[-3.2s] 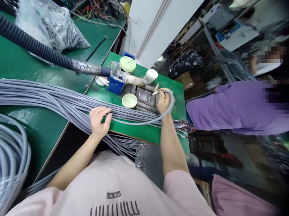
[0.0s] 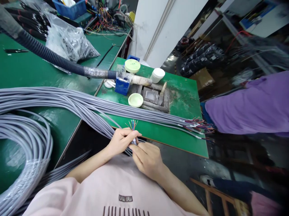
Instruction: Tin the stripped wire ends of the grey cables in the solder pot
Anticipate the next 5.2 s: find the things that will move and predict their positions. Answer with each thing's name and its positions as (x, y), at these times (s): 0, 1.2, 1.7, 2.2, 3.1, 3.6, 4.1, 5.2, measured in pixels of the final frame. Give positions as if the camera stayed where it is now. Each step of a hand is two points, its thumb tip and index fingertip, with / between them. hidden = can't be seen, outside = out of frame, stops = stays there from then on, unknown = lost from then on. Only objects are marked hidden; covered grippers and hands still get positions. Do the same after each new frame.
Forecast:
grey cable with stripped wire ends: (135, 141) (133, 139) (133, 139) (136, 143) (137, 142) (139, 134) (143, 127) (155, 134)
left hand: (138, 131)/(140, 142) (136, 129)/(139, 141) (135, 128)/(138, 140) (138, 132)/(135, 143) (137, 130)/(136, 137) (137, 127)/(136, 124) (140, 125)/(142, 118) (125, 115)/(128, 113)
right hand: (134, 148)/(129, 148) (133, 146)/(127, 146) (132, 145)/(127, 145) (139, 128)/(138, 130) (138, 124)/(138, 127) (141, 130)/(141, 121) (143, 128)/(139, 120) (137, 101)/(137, 100)

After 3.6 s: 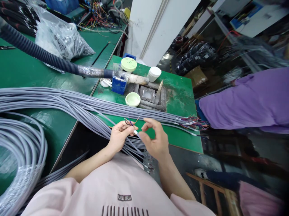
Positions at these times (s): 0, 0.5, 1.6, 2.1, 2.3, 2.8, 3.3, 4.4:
grey cable with stripped wire ends: (137, 134) (141, 127) (153, 132) (156, 130) (155, 127) (154, 126) (159, 139) (135, 132)
left hand: (135, 127)/(133, 124) (138, 125)/(139, 118) (123, 115)/(125, 113) (123, 115)/(125, 113) (123, 115)/(125, 113) (123, 115)/(125, 113) (124, 117)/(126, 115) (133, 127)/(132, 129)
right hand: (139, 130)/(139, 121) (140, 128)/(136, 119) (134, 101)/(134, 100) (148, 95)/(149, 93) (152, 95)/(151, 94) (150, 96)/(150, 95) (150, 105)/(148, 101) (132, 132)/(132, 136)

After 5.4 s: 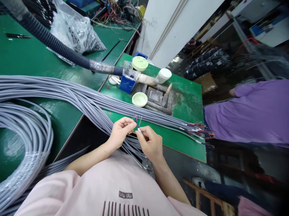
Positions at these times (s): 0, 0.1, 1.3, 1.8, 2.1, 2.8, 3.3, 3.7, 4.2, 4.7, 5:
grey cable with stripped wire ends: (140, 130) (139, 130) (146, 134) hidden hidden hidden hidden hidden hidden hidden hidden
grey cable with stripped wire ends: hidden hidden hidden (168, 126) (169, 139) (157, 140) (155, 142) (162, 160) (160, 156) (158, 134) (159, 131)
left hand: (136, 123)/(134, 125) (136, 123)/(134, 125) (146, 131)/(146, 132) (151, 126)/(151, 121) (155, 135)/(152, 135) (152, 137)/(149, 134) (153, 130)/(147, 132) (155, 129)/(152, 127) (152, 126)/(150, 125) (151, 128)/(149, 127) (151, 124)/(148, 125)
right hand: (137, 131)/(138, 134) (137, 131)/(138, 134) (143, 135)/(143, 138) (173, 159)/(171, 166) (168, 143)/(155, 142) (154, 141)/(147, 137) (150, 141)/(146, 135) (162, 134)/(154, 139) (158, 135)/(151, 139) (150, 130)/(150, 127) (153, 126)/(149, 125)

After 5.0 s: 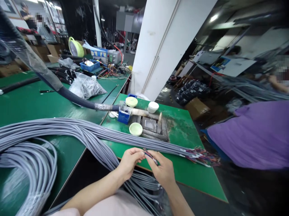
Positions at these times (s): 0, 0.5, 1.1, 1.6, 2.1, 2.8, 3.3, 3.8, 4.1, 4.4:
grey cable with stripped wire ends: (154, 160) (156, 153) (152, 146) (157, 166) (161, 164) (164, 162) (160, 161) (157, 164) (164, 162) (165, 162)
left hand: (146, 153)/(144, 154) (147, 153)/(145, 153) (144, 149)/(143, 149) (133, 148)/(134, 148) stops
right hand: (147, 155)/(144, 154) (152, 153)/(150, 156) (145, 139)/(146, 146) (136, 127)/(136, 129) (144, 123)/(145, 125) (154, 124)/(154, 125) (144, 123)/(144, 127) (136, 126)/(137, 129) (151, 122)/(152, 125) (153, 124)/(155, 126)

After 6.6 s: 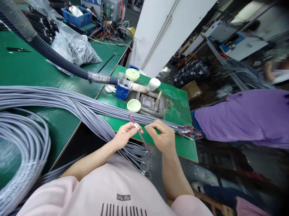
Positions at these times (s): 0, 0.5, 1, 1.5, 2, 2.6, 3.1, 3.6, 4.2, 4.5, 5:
grey cable with stripped wire ends: (142, 137) (140, 134) (146, 141) (160, 129) (152, 127) (158, 121) (155, 119) (166, 146) (148, 144) (147, 145) (147, 146)
left hand: (138, 128)/(140, 129) (140, 133)/(141, 135) (135, 121)/(138, 123) (123, 122)/(125, 120) (123, 121)/(125, 120) (123, 121)/(124, 117) (123, 122)/(125, 118) (128, 123)/(131, 122) (146, 135)/(146, 144) stops
right hand: (144, 126)/(144, 133) (140, 122)/(139, 127) (141, 131)/(136, 125) (145, 97)/(142, 97) (135, 98)/(134, 98) (159, 93)/(157, 94) (156, 94)/(155, 96) (154, 122)/(153, 116) (147, 146)/(144, 141) (145, 147)/(142, 145) (145, 147)/(143, 146)

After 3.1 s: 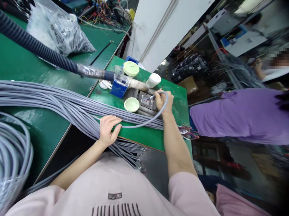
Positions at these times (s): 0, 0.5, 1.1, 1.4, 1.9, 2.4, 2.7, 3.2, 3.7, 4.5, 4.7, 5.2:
grey cable with stripped wire ends: (154, 119) (168, 158) (147, 151) (145, 153) (146, 154) (145, 153) (145, 153) (146, 152) (144, 152) (144, 152) (144, 152) (142, 162)
left hand: (120, 125)/(121, 121) (125, 127)/(128, 126) (145, 143)/(144, 151) (144, 142)/(143, 151) (145, 144)/(144, 152) (144, 144)/(145, 152) (142, 140)/(143, 149) (142, 140)/(143, 147) (141, 138)/(138, 145) (142, 139)/(138, 146) (141, 139)/(138, 146) (139, 146)/(137, 150)
right hand: (156, 92)/(154, 94) (155, 128)/(154, 122) (145, 153)/(143, 148) (143, 154)/(140, 152) (143, 155)/(141, 153) (143, 154)/(141, 154) (143, 155)/(140, 154) (144, 154)/(140, 152) (144, 152)/(139, 153) (143, 153)/(139, 155) (143, 153)/(140, 156) (142, 161)/(130, 166)

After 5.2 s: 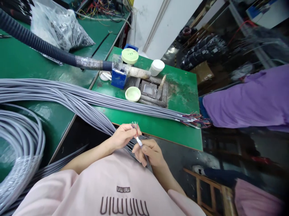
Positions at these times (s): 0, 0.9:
grey cable with stripped wire ends: (141, 145) (132, 139)
right hand: (142, 145)/(131, 150) (131, 140)/(130, 144)

